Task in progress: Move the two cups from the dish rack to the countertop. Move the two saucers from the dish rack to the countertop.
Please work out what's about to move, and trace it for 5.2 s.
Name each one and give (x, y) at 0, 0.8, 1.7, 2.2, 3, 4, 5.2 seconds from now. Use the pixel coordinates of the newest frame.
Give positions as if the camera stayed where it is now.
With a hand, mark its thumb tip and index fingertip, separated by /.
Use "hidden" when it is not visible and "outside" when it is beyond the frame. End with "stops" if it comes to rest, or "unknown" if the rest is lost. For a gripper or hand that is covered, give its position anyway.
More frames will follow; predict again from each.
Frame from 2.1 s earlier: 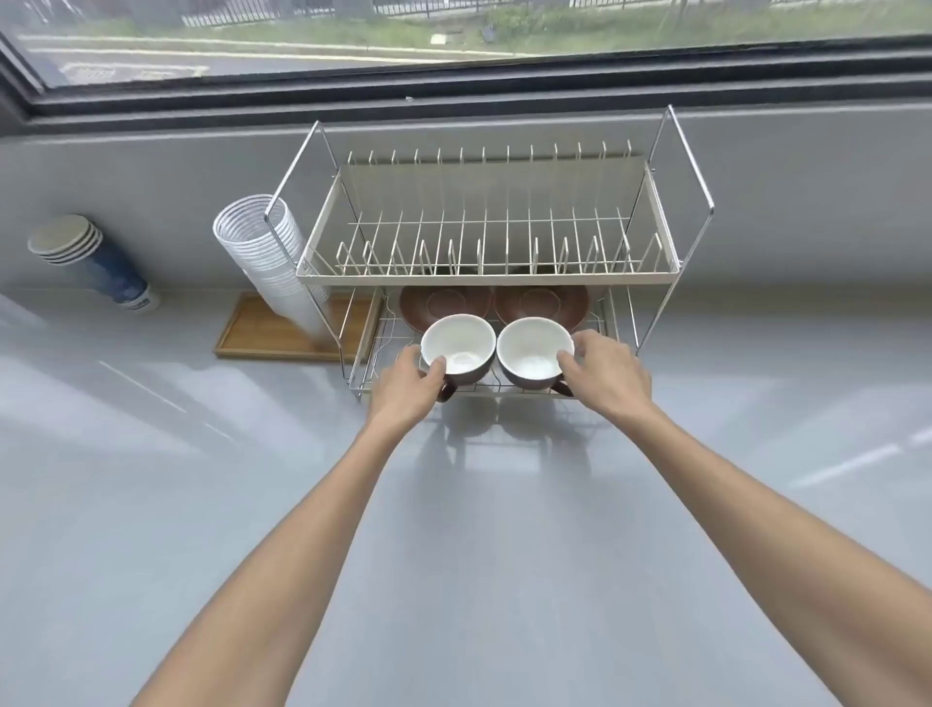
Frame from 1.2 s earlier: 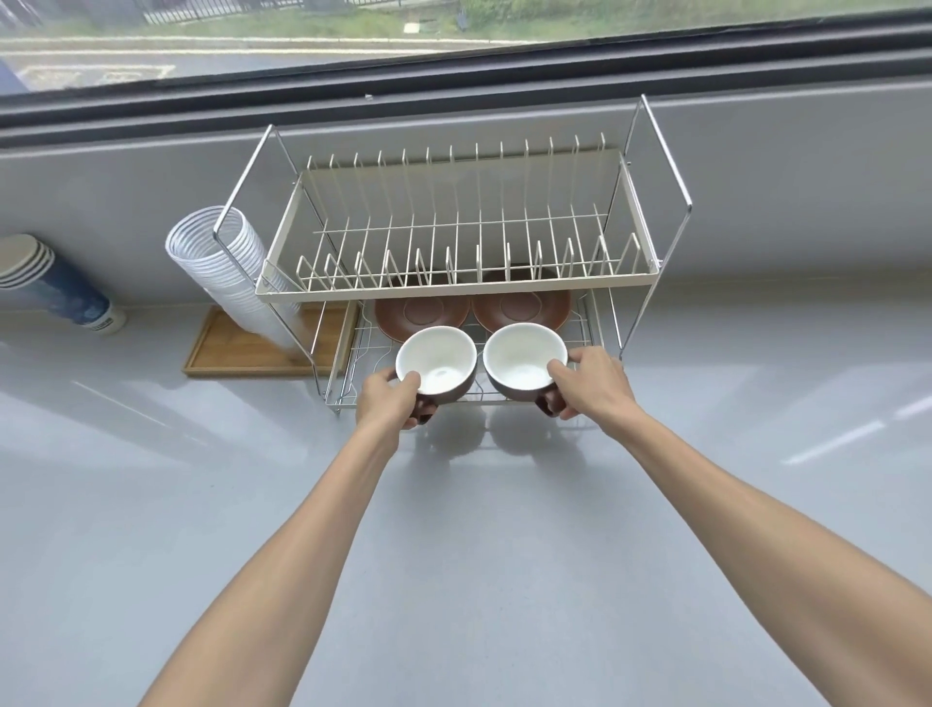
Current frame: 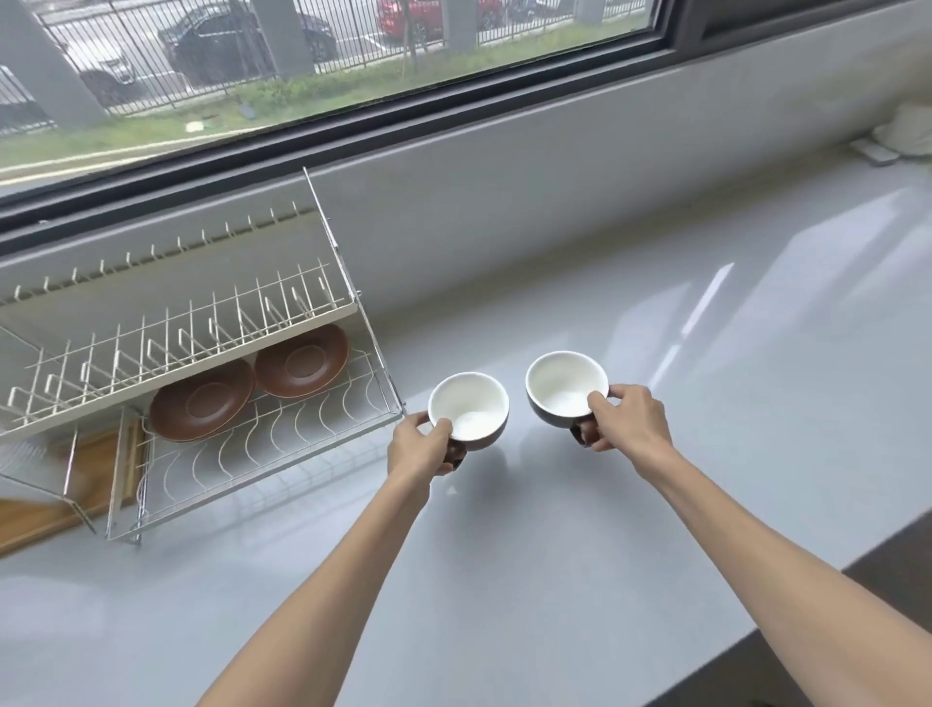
brown cup with white inside: (469, 410) (510, 367) stops
brown cup with white inside: (565, 388) (595, 359) (590, 363) stops
brown saucer: (301, 361) (301, 361) (301, 361) (301, 361) (301, 361) (297, 361) (296, 418)
left hand: (441, 431)/(436, 414) (490, 384)/(479, 373) (486, 383)/(476, 370) (481, 366)/(461, 361) (295, 431)/(294, 417) (272, 390)/(257, 402) (264, 463)/(243, 438)
right hand: (602, 400)/(589, 406) (623, 375)/(614, 377) (617, 379)/(605, 378) (608, 375)/(602, 384) (383, 402)/(382, 396) (308, 357)/(334, 337) (314, 392)/(338, 382)

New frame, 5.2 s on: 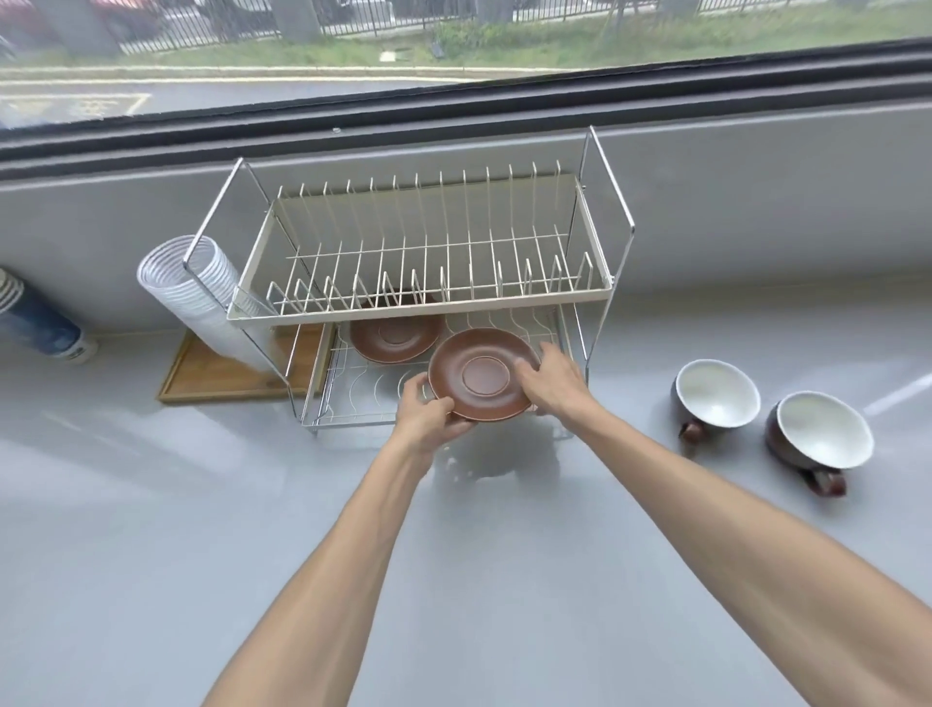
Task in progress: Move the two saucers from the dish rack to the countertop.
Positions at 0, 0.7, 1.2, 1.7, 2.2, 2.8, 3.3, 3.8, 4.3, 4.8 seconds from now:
brown saucer: (484, 375) (588, 477) (750, 544) (799, 568) (799, 566) (805, 560) stops
left hand: (452, 409)/(435, 377) (533, 498)/(536, 460) (692, 544)/(695, 509) (737, 561)/(748, 529) (749, 564)/(747, 525) (719, 528)/(714, 505) (550, 448)/(559, 427) (372, 378)/(353, 343) (373, 323)/(349, 314) (379, 330)/(360, 322)
right hand: (518, 359)/(532, 354) (660, 479)/(648, 488) (844, 566)/(827, 571) (898, 594)/(881, 600) (891, 589)/(880, 596) (890, 551)/(908, 544) (643, 428)/(638, 423) (452, 355)/(463, 325) (433, 318)/(450, 298) (429, 325)/(441, 306)

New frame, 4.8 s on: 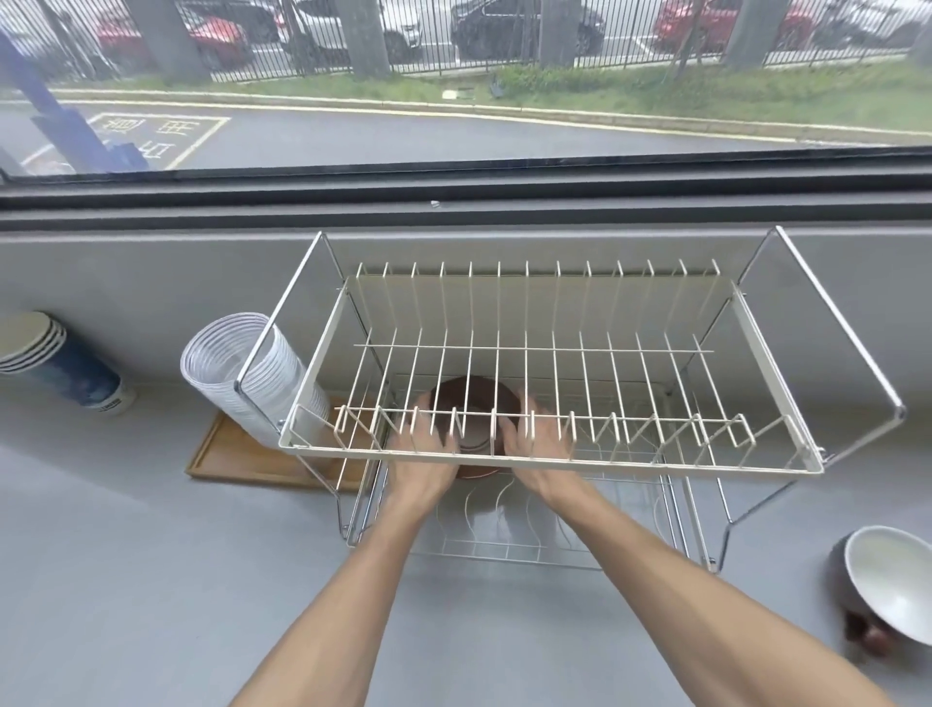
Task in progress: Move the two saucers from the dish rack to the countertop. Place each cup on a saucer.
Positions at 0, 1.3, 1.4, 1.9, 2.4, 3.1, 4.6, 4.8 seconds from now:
brown saucer: (475, 424) outside outside outside outside outside stops
left hand: (448, 433)/(425, 416) (607, 695)/(593, 642) outside/(636, 670) outside outside/(734, 687) outside/(727, 688) outside outside
right hand: (510, 433)/(523, 405) outside/(752, 674) outside outside outside outside outside outside

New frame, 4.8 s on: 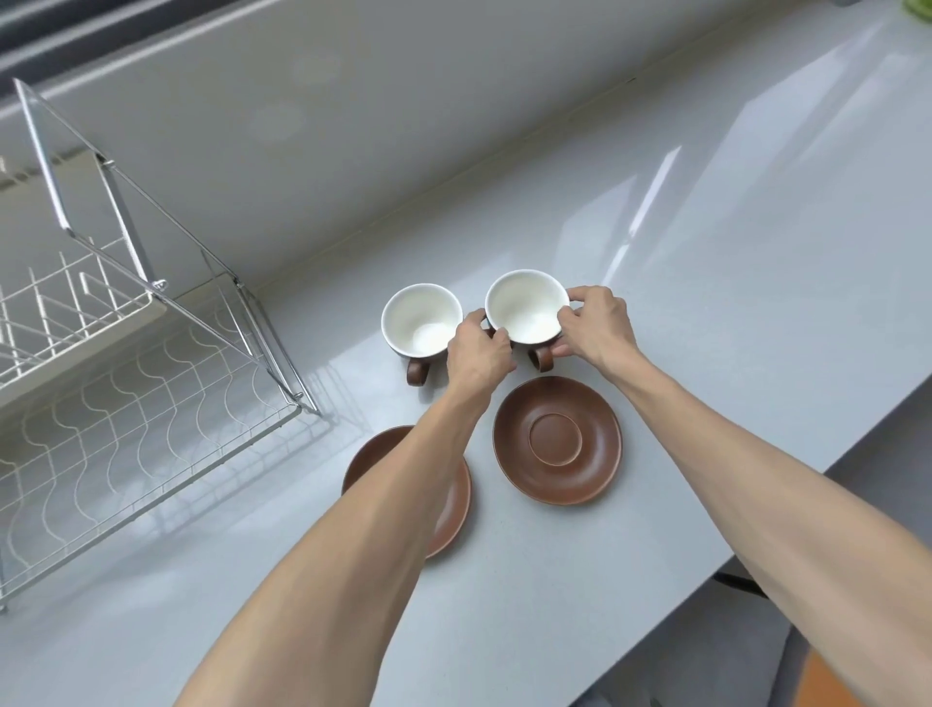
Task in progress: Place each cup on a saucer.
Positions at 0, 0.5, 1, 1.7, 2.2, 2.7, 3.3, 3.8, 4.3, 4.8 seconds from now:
brown cup with white inside: (422, 324) (422, 324) (422, 324) (422, 324) (422, 324) (422, 324) (422, 321) (402, 352) (396, 446) (397, 496)
brown cup with white inside: (526, 309) (552, 358) (566, 430) stops
left hand: (496, 335)/(491, 313) (511, 371)/(504, 354) (526, 446)/(522, 423) (526, 442)/(518, 420) (448, 408)/(453, 389) (366, 327)/(361, 319) (402, 333)/(390, 310) (376, 376)/(364, 342) (366, 477)/(353, 440) (366, 530)/(352, 494)
right hand: (578, 315)/(563, 300) (611, 367)/(589, 346) (626, 442)/(599, 424) (619, 436)/(602, 414) (577, 339)/(578, 324) (457, 321)/(472, 304) (452, 324)/(458, 296) (446, 348)/(435, 317) (438, 454)/(424, 400) (441, 496)/(424, 446)

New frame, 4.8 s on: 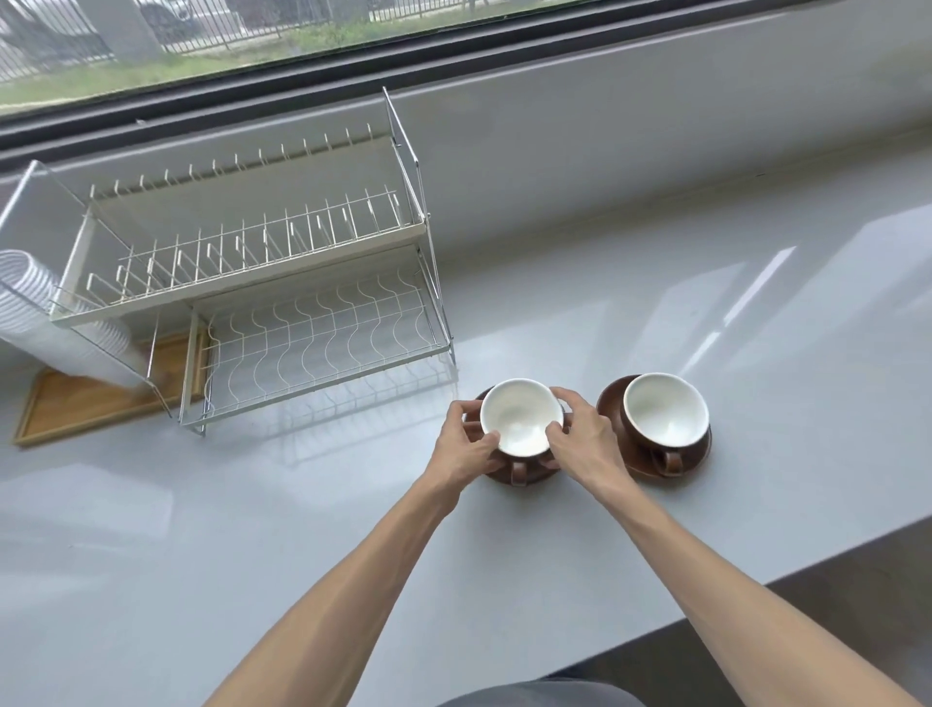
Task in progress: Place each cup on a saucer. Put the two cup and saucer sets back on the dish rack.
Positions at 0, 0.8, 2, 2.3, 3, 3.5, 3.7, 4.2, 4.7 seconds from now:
brown cup with white inside: (521, 420) (518, 420) (516, 421) (506, 422) (386, 381) (352, 316) (354, 300) (364, 290) (364, 288)
brown saucer: (518, 464) (518, 464) (515, 461) (506, 464) (399, 421) (368, 358) (369, 341) (376, 328) (376, 324)
left hand: (495, 436)/(487, 409) (493, 433)/(483, 412) (487, 416)/(485, 401) (475, 421)/(477, 405) (349, 387)/(345, 373) (320, 322)/(318, 314) (323, 305)/(321, 298) (334, 296)/(332, 298) (342, 286)/(331, 284)
right hand: (557, 429)/(547, 393) (557, 427)/(542, 394) (550, 410)/(541, 400) (539, 411)/(528, 400) (415, 357)/(409, 352) (375, 290)/(365, 291) (381, 277)/(376, 281) (388, 268)/(384, 279) (392, 266)/(390, 274)

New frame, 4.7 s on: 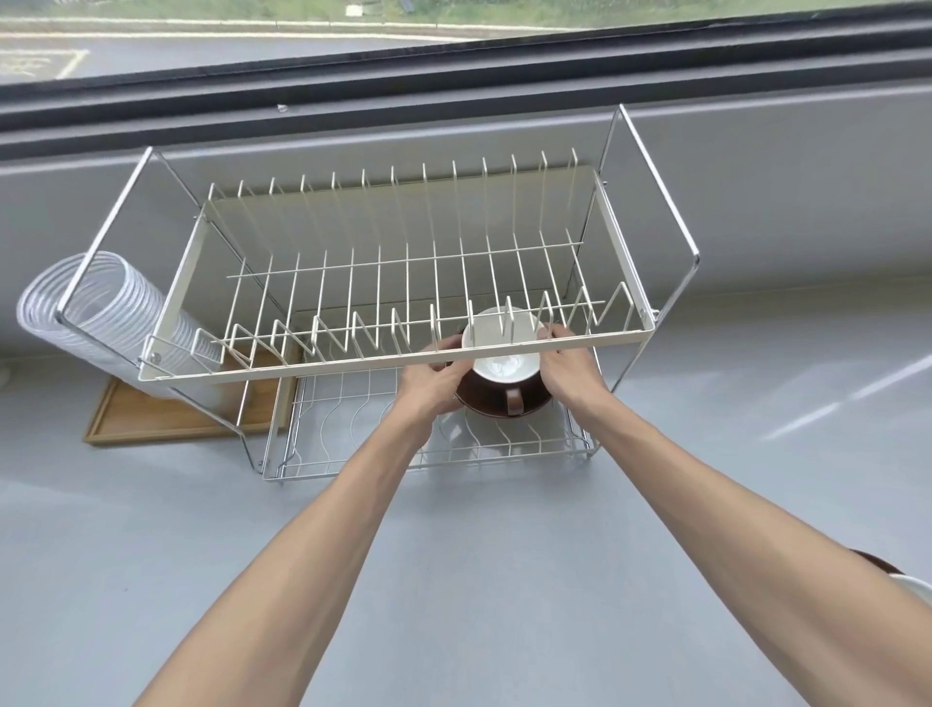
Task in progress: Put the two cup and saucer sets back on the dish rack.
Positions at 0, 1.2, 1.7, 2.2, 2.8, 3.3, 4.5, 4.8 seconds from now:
brown cup with white inside: (916, 587) (916, 587) (916, 587) (880, 623) (866, 622) (736, 570) (377, 399) (369, 383)
brown saucer: (877, 561) (877, 561) (877, 561) (874, 681) (854, 679) (731, 634) (377, 445) (371, 427)
left hand: (484, 351)/(466, 340) (679, 582)/(666, 516) (877, 673)/(841, 592) (925, 629)/(826, 572) (884, 626)/(849, 589) (734, 584)/(714, 552) (321, 392)/(329, 380) (317, 373)/(318, 371)
right hand: (545, 329)/(534, 332) (769, 594)/(783, 559) outside outside outside (846, 587)/(804, 561) (404, 381)/(401, 376) (395, 364)/(395, 379)

